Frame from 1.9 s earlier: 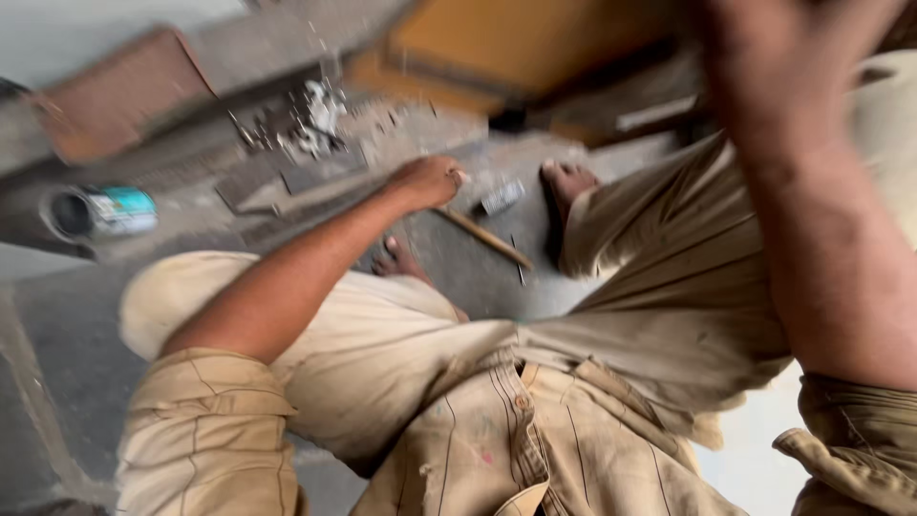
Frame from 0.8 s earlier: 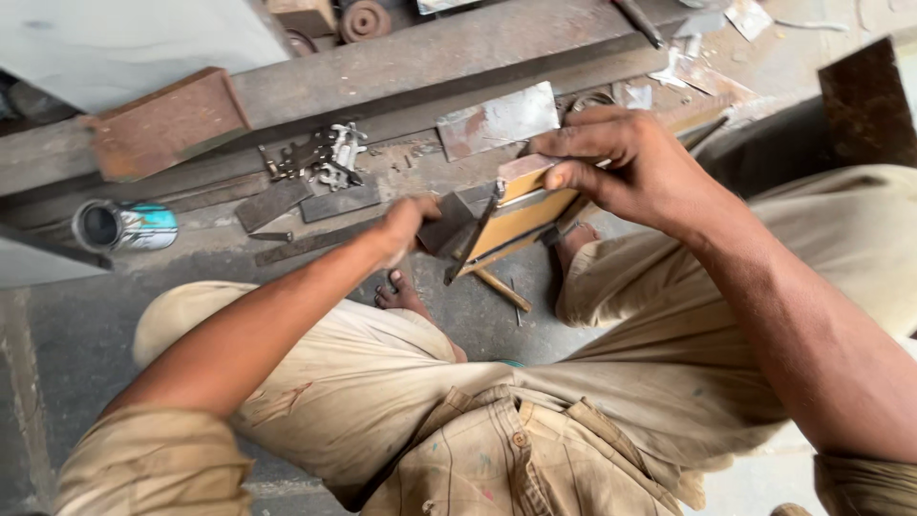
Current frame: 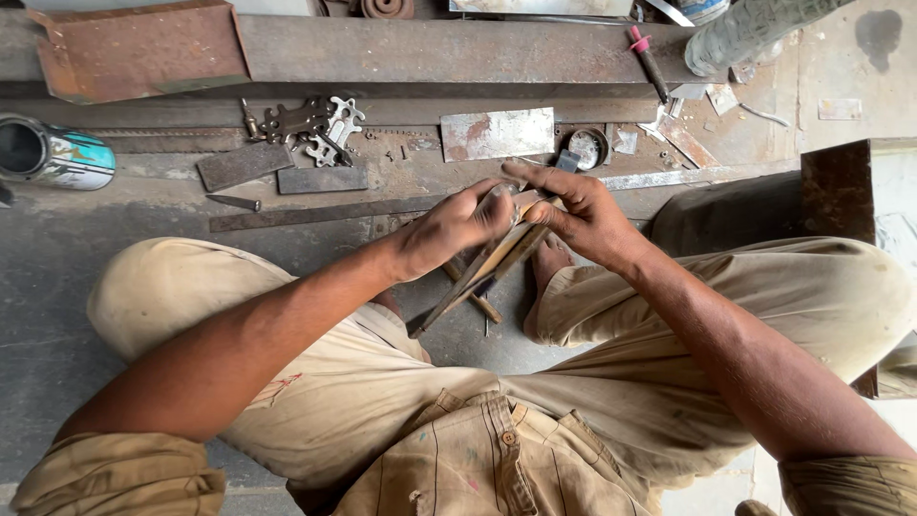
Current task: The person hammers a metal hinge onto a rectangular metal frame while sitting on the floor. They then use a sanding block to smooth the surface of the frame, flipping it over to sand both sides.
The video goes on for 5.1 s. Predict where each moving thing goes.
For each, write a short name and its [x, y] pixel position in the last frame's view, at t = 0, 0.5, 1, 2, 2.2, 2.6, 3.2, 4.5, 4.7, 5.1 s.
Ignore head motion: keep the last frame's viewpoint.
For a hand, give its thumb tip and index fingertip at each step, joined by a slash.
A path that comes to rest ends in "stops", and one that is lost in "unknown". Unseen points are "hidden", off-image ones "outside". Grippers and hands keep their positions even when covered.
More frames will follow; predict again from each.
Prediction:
green and yellow metal panel: [490, 262] [467, 265] [517, 158] [472, 153] [475, 158] [468, 171] [470, 167] [481, 187] [478, 176] [485, 192]
rectangular steel block: [494, 208] [489, 202] [437, 177] [472, 216] [471, 210] [458, 190] [461, 189] [494, 238] [487, 232] [482, 219]
ball-peen hammer with wooden handle: [464, 284] [464, 284] [464, 284] [464, 284] [464, 284] [464, 284] [472, 308] [616, 293] [601, 283] [615, 273]
left hand: [505, 217]/[516, 193] [520, 239]/[504, 161] [434, 119]/[423, 132] [492, 172]/[447, 164] [490, 174]/[446, 154] [476, 152]/[446, 137] [478, 149]/[464, 138] [503, 202]/[484, 193] [504, 196]/[476, 187] [490, 183]/[461, 171]
right hand: [528, 220]/[510, 167] [528, 216]/[516, 183] [534, 187]/[554, 176] [489, 253]/[498, 220] [500, 274]/[522, 243] [478, 335]/[489, 301] [522, 318]/[508, 309] [646, 378]/[666, 316] [648, 378]/[662, 314] [658, 364]/[674, 300]

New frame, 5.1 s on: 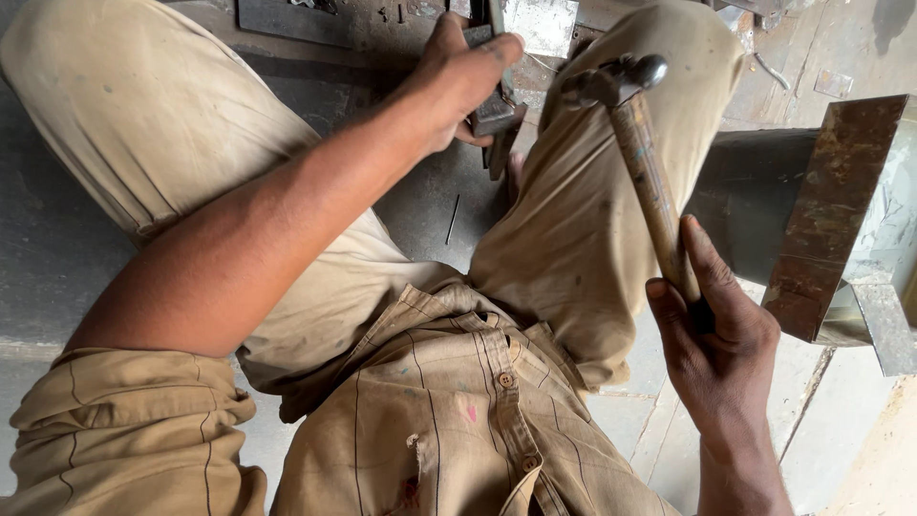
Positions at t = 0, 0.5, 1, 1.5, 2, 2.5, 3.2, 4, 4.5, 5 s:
green and yellow metal panel: [500, 64] [491, 10] [498, 35] [499, 23] [485, 12] [484, 10] [486, 9] outside outside [429, 54]
rectangular steel block: [491, 97] [490, 78] [487, 84] [497, 83] [488, 90] [488, 83] [490, 80] [486, 91] [473, 85] [333, 99]
ball-peen hammer with wooden handle: [648, 179] [651, 151] [629, 152] [678, 128] [555, 156] [583, 134] [600, 117] [570, 150] [580, 147] [657, 147]
left hand: [513, 51]/[475, 31] [513, 25]/[476, 11] [510, 24]/[477, 23] [515, 25]/[486, 27] [508, 34]/[477, 29] [509, 36]/[482, 38] [509, 35]/[506, 45] [512, 30]/[518, 54] [503, 15]/[466, 25] [381, 92]/[359, 52]
right hand: [653, 287]/[690, 224] [648, 270]/[684, 209] [650, 254]/[686, 192] [676, 232]/[703, 182] [652, 239]/[657, 205] [640, 230]/[659, 175] [651, 219]/[666, 169] [627, 220]/[634, 160] [598, 233]/[611, 171] [576, 236]/[572, 181]

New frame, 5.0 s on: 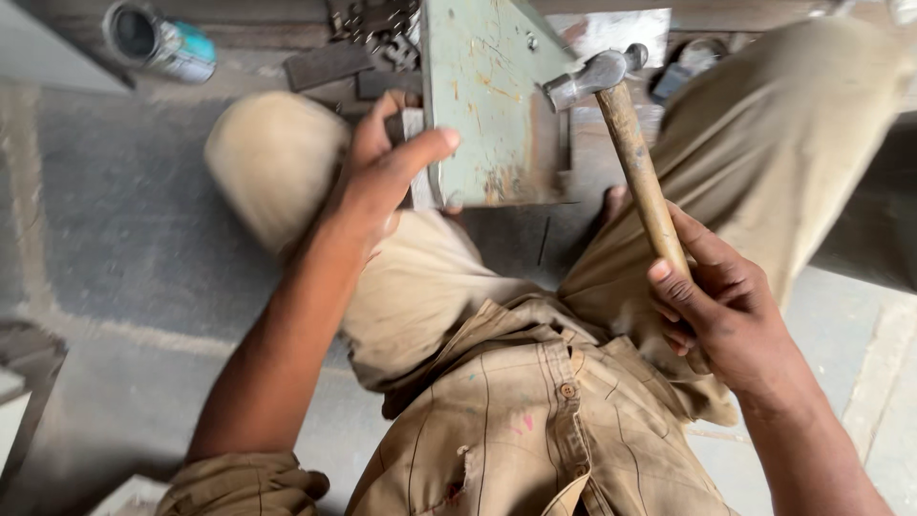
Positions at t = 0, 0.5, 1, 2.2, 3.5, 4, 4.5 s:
green and yellow metal panel: [494, 100] [461, 199] [437, 207] [463, 202] [441, 198] [454, 189] [470, 180]
rectangular steel block: [415, 151] [352, 295] [340, 295] [343, 288] hidden hidden hidden
ball-peen hammer with wooden handle: [638, 172] [533, 81] [506, 77] [486, 341] [488, 337] [464, 347] [482, 341]
left hand: [452, 139]/[437, 109] [385, 302]/[386, 247] [370, 302]/[382, 246] [388, 278]/[393, 293] [391, 258]/[385, 288] [390, 258]/[396, 262] [401, 248]/[397, 243]
right hand: [650, 257]/[648, 200] [494, 139]/[527, 114] [456, 117]/[495, 115] [556, 387]/[527, 342] [530, 363]/[498, 317] [521, 351]/[480, 322] [509, 359]/[474, 328]

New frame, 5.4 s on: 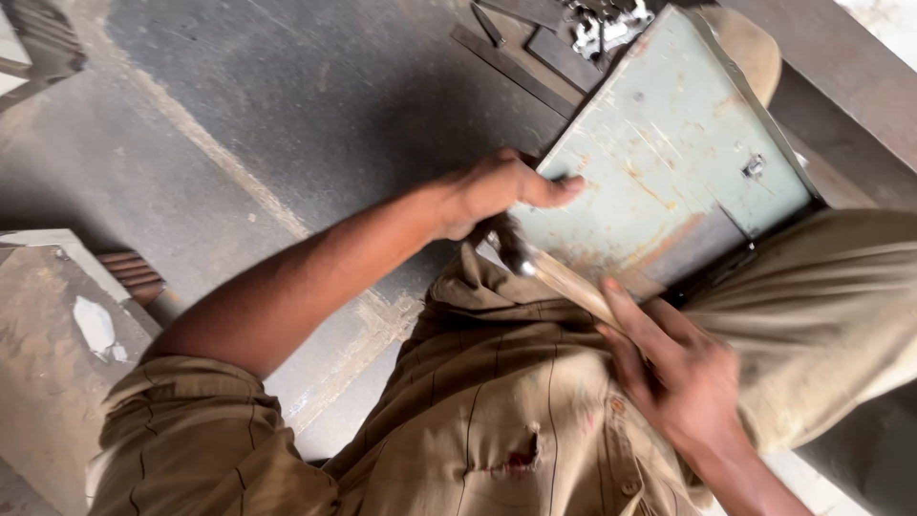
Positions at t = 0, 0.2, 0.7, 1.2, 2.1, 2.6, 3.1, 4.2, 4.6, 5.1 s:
green and yellow metal panel: [666, 165] [670, 167] [672, 171] [670, 168] [756, 117] [708, 160] [756, 222] [741, 198] [755, 194] [731, 196]
rectangular steel block: hidden hidden hidden hidden [632, 205] [552, 121] [642, 236] [644, 269] [675, 291] [653, 286]
ball-peen hammer with wooden handle: [580, 292] [569, 295] [600, 327] [582, 289] [788, 264] outside [688, 184] outside [874, 396] [873, 364]
left hand: [579, 193]/[578, 195] [580, 194]/[569, 211] [580, 192]/[577, 194] [577, 192]/[559, 209] [737, 121]/[724, 140] [609, 39]/[603, 84] [690, 211]/[681, 219] [731, 234]/[705, 186] [750, 248]/[699, 236] [730, 246]/[683, 239]
right hand: [617, 337]/[621, 289] [614, 337]/[615, 286] [608, 339]/[616, 285] [624, 335]/[630, 286] [717, 249]/[753, 254] [787, 210]/[811, 189] [722, 254]/[715, 226] [860, 408]/[877, 386] [844, 436]/[903, 380] [839, 405]/[864, 344]

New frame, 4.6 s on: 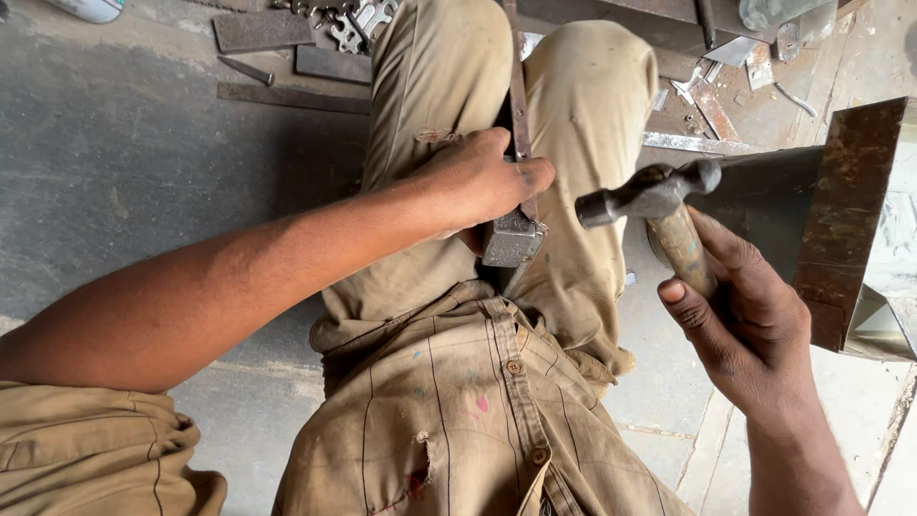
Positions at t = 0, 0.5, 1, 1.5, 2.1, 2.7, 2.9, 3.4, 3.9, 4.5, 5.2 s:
green and yellow metal panel: [520, 122] [512, 129] [514, 136] [512, 135] [509, 135] [507, 136] [507, 138] [503, 138] stops
rectangular steel block: [510, 236] [498, 238] [493, 240] [486, 241] stops
ball-peen hammer with wooden handle: [679, 244] [669, 217] [697, 210] [629, 226] [653, 215] [635, 255] [725, 249] [637, 284] [609, 252] [588, 239] [593, 228]
left hand: [539, 172]/[505, 177] [533, 172]/[501, 182] [531, 175]/[503, 183] [526, 175]/[497, 190] [527, 173]/[498, 180] [519, 174]/[493, 189] [524, 171]/[497, 177] [516, 172]/[493, 184] [515, 173]/[490, 177] [520, 168]/[502, 172] [523, 165]/[510, 176]
right hand: [675, 290]/[692, 219] [661, 266]/[659, 202] [681, 258]/[664, 201] [670, 259]/[646, 242] [646, 263]/[645, 204] [626, 296]/[629, 256] [648, 294]/[652, 267] [622, 309]/[626, 266] [604, 300]/[608, 261] [608, 301]/[618, 237] [629, 297]/[626, 229]

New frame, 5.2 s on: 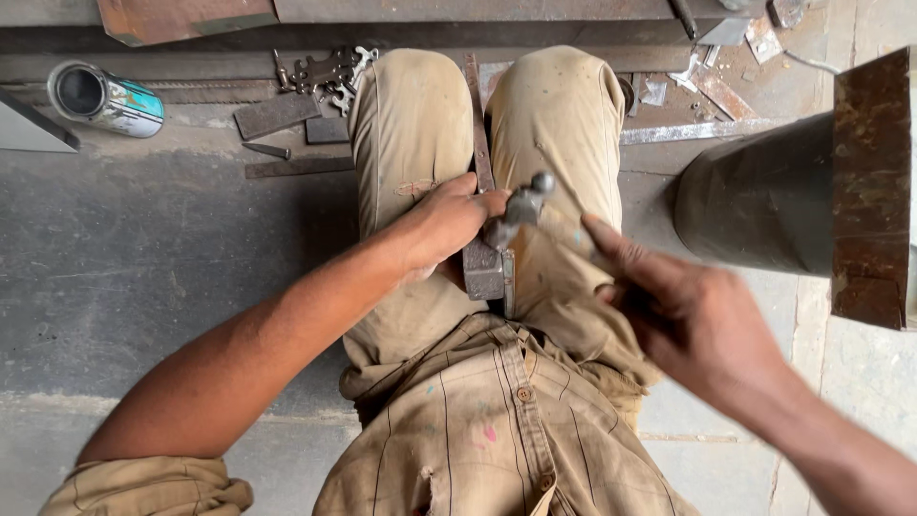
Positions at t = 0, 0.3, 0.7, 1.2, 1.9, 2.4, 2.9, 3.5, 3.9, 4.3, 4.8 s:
green and yellow metal panel: [483, 166] [480, 167] [483, 169] [480, 168] [480, 181] [479, 181] [483, 174] [489, 159] [490, 160] [488, 156] [490, 68]
rectangular steel block: [483, 268] [480, 269] [479, 269] [478, 273] [461, 274] [454, 272] [476, 269] [500, 260] [497, 263] [484, 264] [444, 178]
ball-peen hammer with wooden handle: [580, 244] [575, 237] [635, 203] [573, 243] [616, 278] [555, 303] [626, 317] [613, 301] [630, 284] [646, 240] [768, 134]
left hand: [508, 194]/[501, 205] [502, 201]/[508, 206] [500, 202]/[501, 209] [487, 203]/[499, 212] [492, 203]/[489, 216] [486, 202]/[482, 219] [502, 194]/[500, 207] [510, 191]/[507, 197] [511, 194]/[508, 199] [507, 191]/[508, 195] [492, 115]/[475, 124]
right hand: [630, 306]/[612, 240] [633, 298]/[604, 241] [657, 272]/[643, 197] [623, 297]/[595, 236] [599, 316]/[614, 252] [566, 351]/[566, 293] [615, 335]/[629, 287] [617, 315]/[620, 276] [611, 302]/[616, 259] [651, 259]/[631, 251] [750, 98]/[725, 101]

